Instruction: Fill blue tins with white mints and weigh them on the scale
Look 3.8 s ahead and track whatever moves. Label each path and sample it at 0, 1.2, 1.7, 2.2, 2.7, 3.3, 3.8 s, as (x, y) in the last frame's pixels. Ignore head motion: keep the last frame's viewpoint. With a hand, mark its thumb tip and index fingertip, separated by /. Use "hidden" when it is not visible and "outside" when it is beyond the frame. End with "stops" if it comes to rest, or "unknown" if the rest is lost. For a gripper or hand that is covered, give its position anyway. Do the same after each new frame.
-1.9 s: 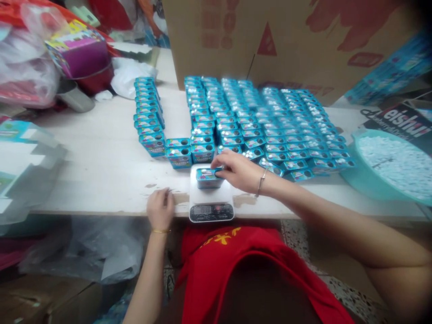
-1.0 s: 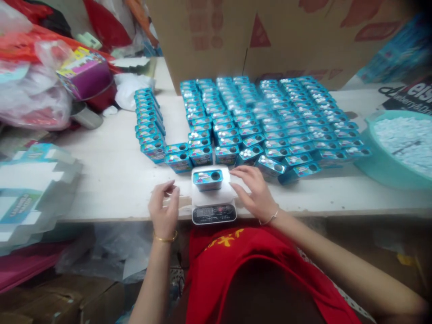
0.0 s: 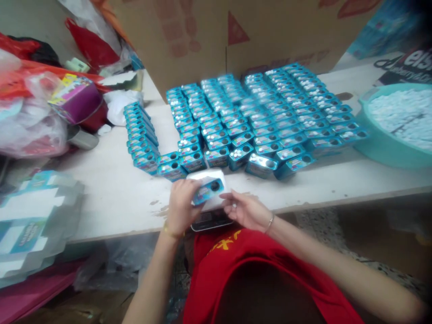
blue mint tin: (207, 190) (200, 195) (201, 183) (201, 183) (200, 183) (200, 185) (135, 177)
left hand: (206, 196)/(205, 184) (200, 206)/(200, 195) (203, 191)/(194, 174) (180, 188)/(176, 178) (198, 188)/(193, 174) (206, 194)/(203, 177) (141, 178)/(134, 172)
right hand: (229, 190)/(224, 196) (218, 191)/(213, 195) (243, 195)/(239, 194) (245, 197)/(242, 198) (246, 196)/(243, 198) (197, 173)/(198, 181) (234, 185)/(233, 192)

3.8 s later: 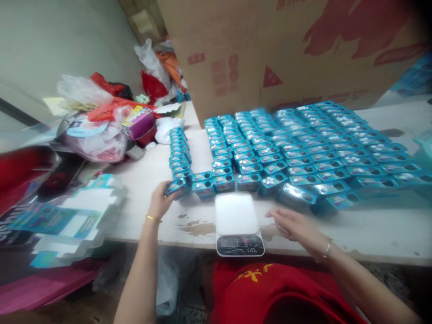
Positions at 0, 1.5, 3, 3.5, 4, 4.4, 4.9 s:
blue mint tin: (176, 188) (186, 184) stops
left hand: (180, 190)/(175, 183) (210, 209)/(207, 204) unknown
right hand: (272, 212)/(267, 218) (281, 234)/(286, 242) outside outside outside (250, 193)/(248, 197) (241, 196)/(237, 202)

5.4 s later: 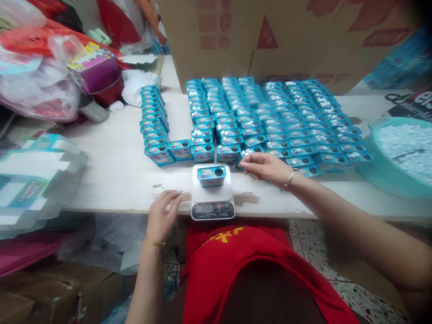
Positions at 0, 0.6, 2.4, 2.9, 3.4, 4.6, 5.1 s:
blue mint tin: (211, 176) (211, 176) (173, 84) (171, 95) stops
left hand: (181, 198)/(184, 196) (182, 199)/(184, 196) (174, 87)/(171, 72) (171, 92)/(172, 87) (178, 145)/(181, 127) (183, 181)/(177, 173) (185, 187)/(179, 179)
right hand: (239, 165)/(242, 167) (216, 170)/(212, 172) (252, 199)/(251, 198) unknown

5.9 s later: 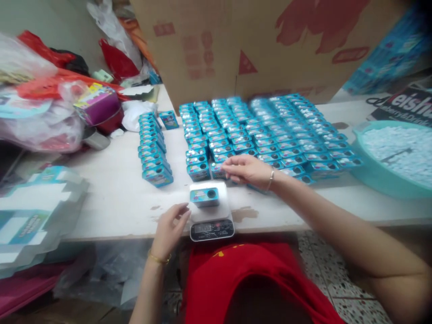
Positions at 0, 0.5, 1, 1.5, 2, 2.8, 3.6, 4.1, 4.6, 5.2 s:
left hand: (189, 212)/(189, 206) (187, 215)/(188, 210) (188, 215)/(189, 211) (190, 216)/(191, 213) (189, 216)/(188, 212) (192, 245)/(195, 242) (210, 260)/(212, 252) (216, 264)/(222, 263) (216, 255)/(219, 249) (213, 252)/(218, 245)
right hand: (219, 168)/(221, 171) (207, 193)/(205, 194) (207, 190)/(208, 191) (205, 194)/(207, 192) (203, 195)/(201, 186) (250, 199)/(250, 198) (278, 222)/(275, 216) (267, 225)/(266, 219) (227, 199)/(230, 201) (210, 197)/(208, 195)

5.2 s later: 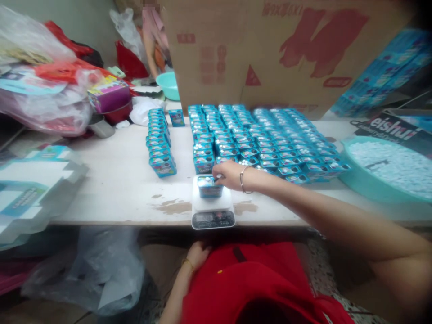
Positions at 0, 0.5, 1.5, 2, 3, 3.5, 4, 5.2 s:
left hand: (210, 248)/(215, 242) (210, 246)/(213, 239) (209, 193)/(211, 179) (218, 188)/(219, 173) (172, 209)/(168, 201) (177, 208)/(175, 201) (179, 211)/(177, 205) (179, 204)/(179, 198)
right hand: (218, 182)/(215, 181) (209, 170)/(201, 169) (254, 198)/(251, 197) (249, 190)/(248, 190) unknown

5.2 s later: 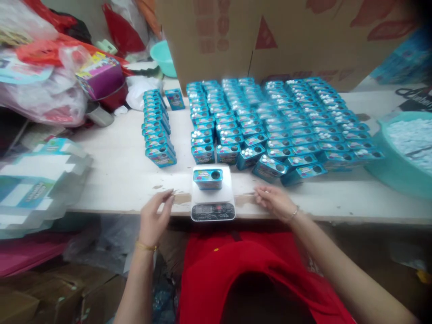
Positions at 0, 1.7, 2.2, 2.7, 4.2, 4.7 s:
blue mint tin: (208, 178) (170, 92) (177, 101) stops
blue mint tin: (203, 153) (203, 153) (203, 153) (204, 148) (205, 174) (211, 172)
left hand: (174, 199)/(174, 192) (170, 95)/(166, 88) (184, 101)/(184, 97) (203, 154)/(202, 156) (200, 188)/(192, 167) (206, 179)/(220, 176)
right hand: (255, 190)/(256, 190) (245, 196)/(240, 194) (246, 194)/(240, 192) (244, 193)/(240, 195) (234, 191)/(232, 195) (228, 175)/(227, 172)

